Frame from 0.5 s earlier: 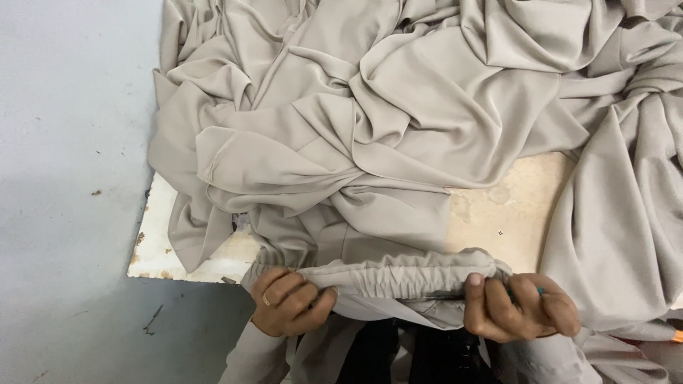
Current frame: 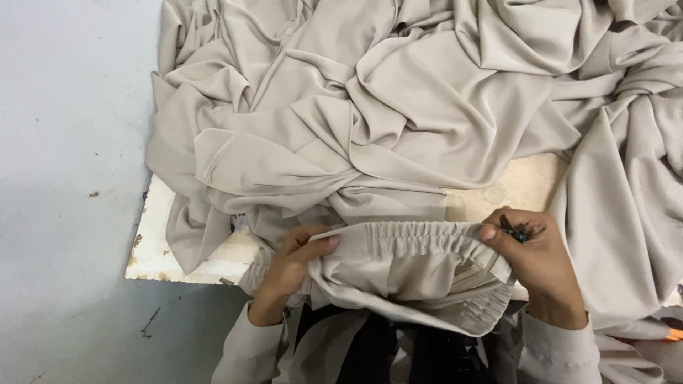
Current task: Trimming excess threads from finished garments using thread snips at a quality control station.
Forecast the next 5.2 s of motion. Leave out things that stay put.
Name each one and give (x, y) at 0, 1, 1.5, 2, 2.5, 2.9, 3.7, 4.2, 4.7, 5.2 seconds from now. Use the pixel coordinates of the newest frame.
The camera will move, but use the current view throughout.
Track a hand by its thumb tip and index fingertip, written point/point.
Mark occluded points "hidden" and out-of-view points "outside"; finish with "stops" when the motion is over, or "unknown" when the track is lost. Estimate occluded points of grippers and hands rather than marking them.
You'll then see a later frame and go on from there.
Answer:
beige trousers with elastic waistband: (411, 275) (402, 260) (416, 280) (415, 266) (406, 277) (411, 284) (408, 284) stops
teal thread snips: (516, 230) (474, 257) (464, 246) (503, 214) (455, 244) (439, 262) (441, 261) (417, 262) (436, 266) (427, 239)
left hand: (336, 242)/(338, 244) (351, 224)/(375, 222) (380, 261)/(398, 235) (347, 250)/(368, 237) (405, 257)/(400, 245) (410, 270)/(397, 261) (409, 267)/(394, 260) (410, 271)/(382, 261) (414, 275)/(394, 252) (419, 270)/(399, 253)
right hand: (476, 227)/(488, 243) (436, 245)/(437, 236) (424, 255)/(421, 226) (459, 221)/(475, 231) (437, 256)/(448, 232) (431, 261)/(439, 255) (427, 259)/(434, 259) (409, 260)/(425, 252) (406, 279)/(419, 249) (414, 255)/(417, 225)

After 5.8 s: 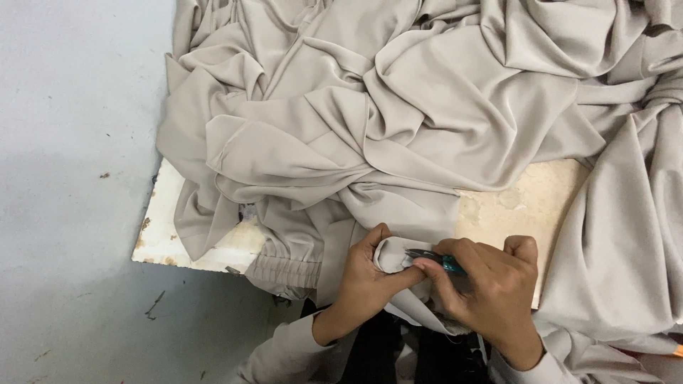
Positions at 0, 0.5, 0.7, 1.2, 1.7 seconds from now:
beige trousers with elastic waistband: (412, 283) (410, 280) (416, 281) (423, 277) (444, 271)
teal thread snips: (438, 259) (439, 255) (451, 253) (523, 229) (537, 215)
left hand: (430, 266)/(407, 254) (426, 263)/(410, 245) (428, 267)/(412, 243) (406, 286)/(409, 243) (374, 273)/(378, 273)
right hand: (420, 254)/(441, 255) (421, 252)/(441, 251) (431, 250)/(448, 245) (488, 212)/(484, 213) (501, 211)/(504, 222)

